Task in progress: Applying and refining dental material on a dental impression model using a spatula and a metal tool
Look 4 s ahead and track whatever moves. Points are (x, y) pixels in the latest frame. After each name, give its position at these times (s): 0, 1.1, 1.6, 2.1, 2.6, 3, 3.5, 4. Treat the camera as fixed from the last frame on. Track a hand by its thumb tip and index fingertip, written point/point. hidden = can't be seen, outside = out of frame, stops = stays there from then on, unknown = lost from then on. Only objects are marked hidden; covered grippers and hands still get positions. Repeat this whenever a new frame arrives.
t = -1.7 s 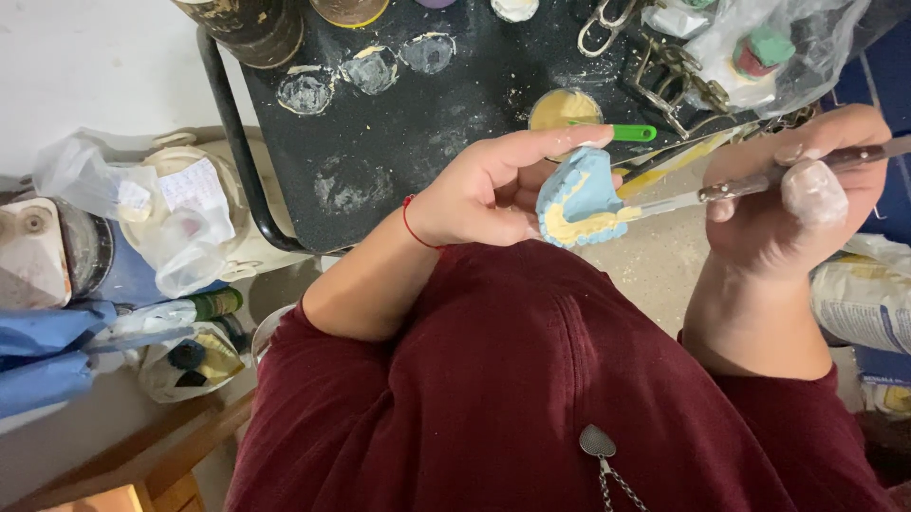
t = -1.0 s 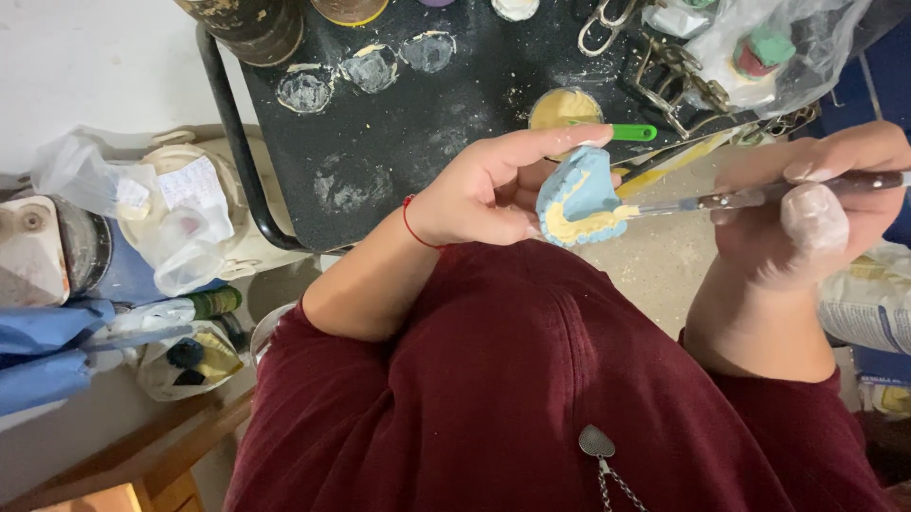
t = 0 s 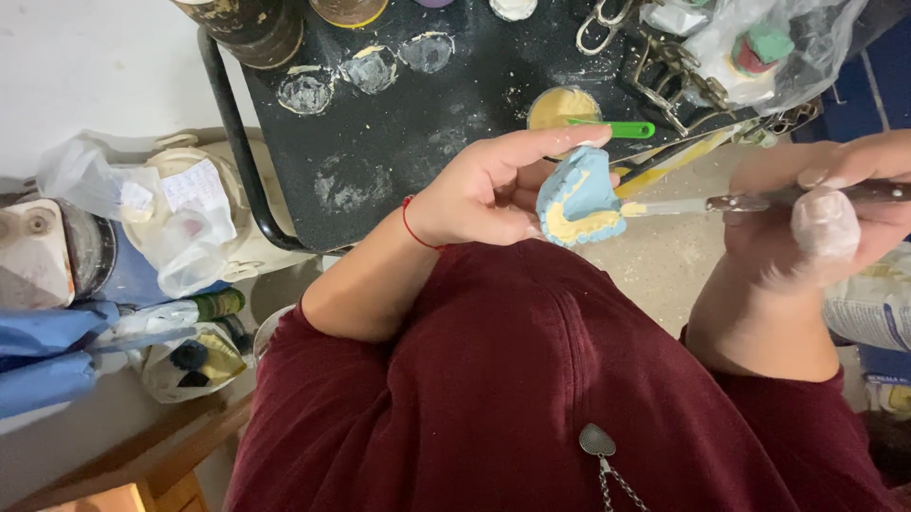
blue dental model with yellow paste: (579, 199) (400, 177) (394, 167) (390, 124) (363, 118) (356, 117) (382, 97) (512, 126)
metal spatula knife with brown handle: (766, 201) (567, 128) (559, 124) stops
left hand: (545, 233)/(598, 137) (400, 216)/(382, 129) (392, 206)/(376, 119) (390, 168)/(361, 79) (367, 164)/(329, 72) (365, 161)/(320, 68) (397, 145)/(336, 43) (490, 174)/(508, 40)
right hand: (822, 200)/(822, 182) (579, 142)/(573, 125) (582, 129)/(572, 120) unknown

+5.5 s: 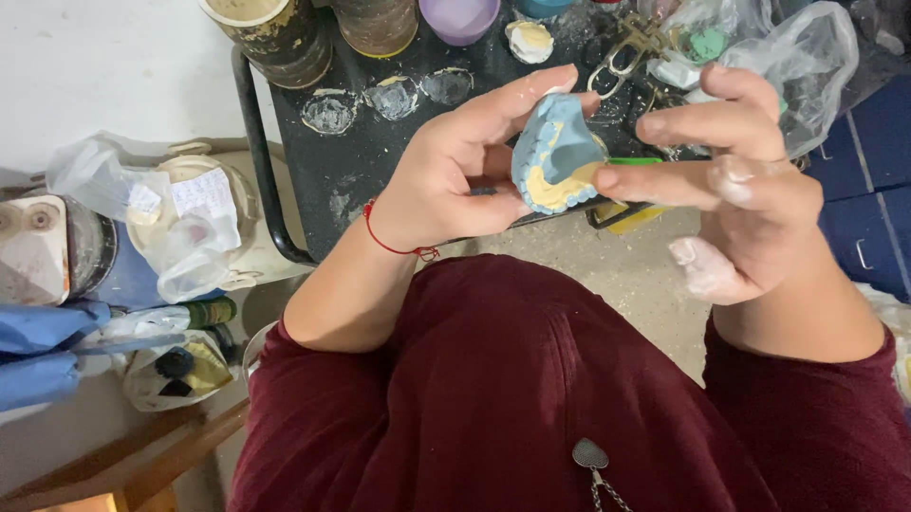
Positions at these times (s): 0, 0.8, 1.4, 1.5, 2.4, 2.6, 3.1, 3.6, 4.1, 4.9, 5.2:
blue dental model with yellow paste: (557, 155) (556, 162) (553, 164) (553, 165) (425, 132) (358, 124) (355, 106) (360, 101) (435, 122) (463, 135) (464, 135)
left hand: (533, 201)/(564, 77) (536, 211)/(567, 89) (534, 215)/(568, 92) (534, 216)/(568, 93) (436, 179)/(402, 86) (380, 172)/(314, 79) (340, 147)/(315, 57) (346, 147)/(323, 50) (410, 170)/(427, 52) (441, 182)/(466, 66) (444, 182)/(466, 68)
right hand: (674, 251)/(696, 194) (656, 262)/(662, 203) (645, 267)/(647, 216) (646, 269)/(654, 216) (645, 44)/outside (519, 60)/(502, 2) (474, 53)/outside (492, 38)/outside (527, 128)/(503, 86) (549, 167)/(511, 130) (549, 173)/(516, 137)

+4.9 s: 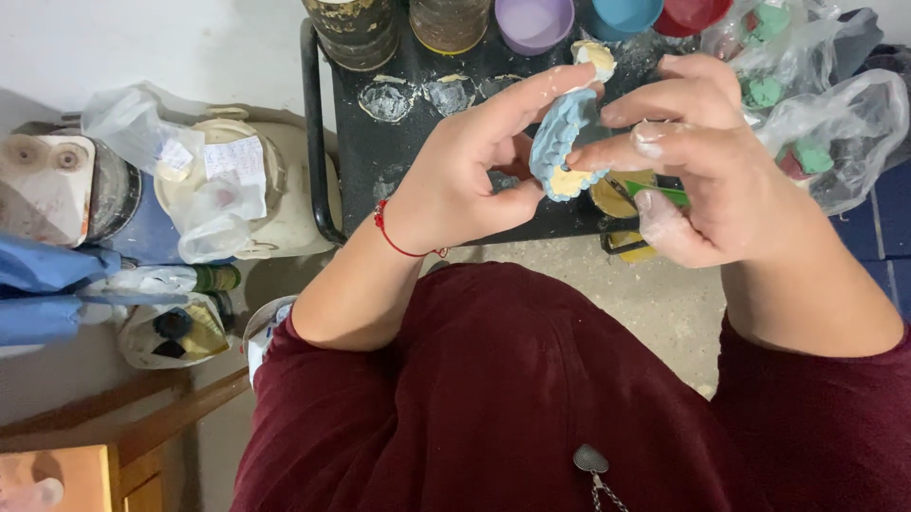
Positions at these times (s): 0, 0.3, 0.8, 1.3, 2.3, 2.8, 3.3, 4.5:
blue dental model with yellow paste: (565, 145) (566, 145) (566, 147) (575, 147) (576, 145) (570, 139) (474, 94) (437, 92)
left hand: (528, 187)/(588, 80) (531, 188)/(587, 81) (534, 191)/(588, 83) (540, 188)/(590, 82) (546, 186)/(586, 78) (560, 180)/(560, 88) (509, 138)/(441, 54) (453, 129)/(415, 63)
right hand: (652, 190)/(634, 149) (649, 195)/(641, 156) (655, 191)/(635, 160) (661, 183)/(644, 137) (704, 170)/(749, 118) (625, 214)/(635, 141) (679, 50)/(662, 0) (577, 46)/outside

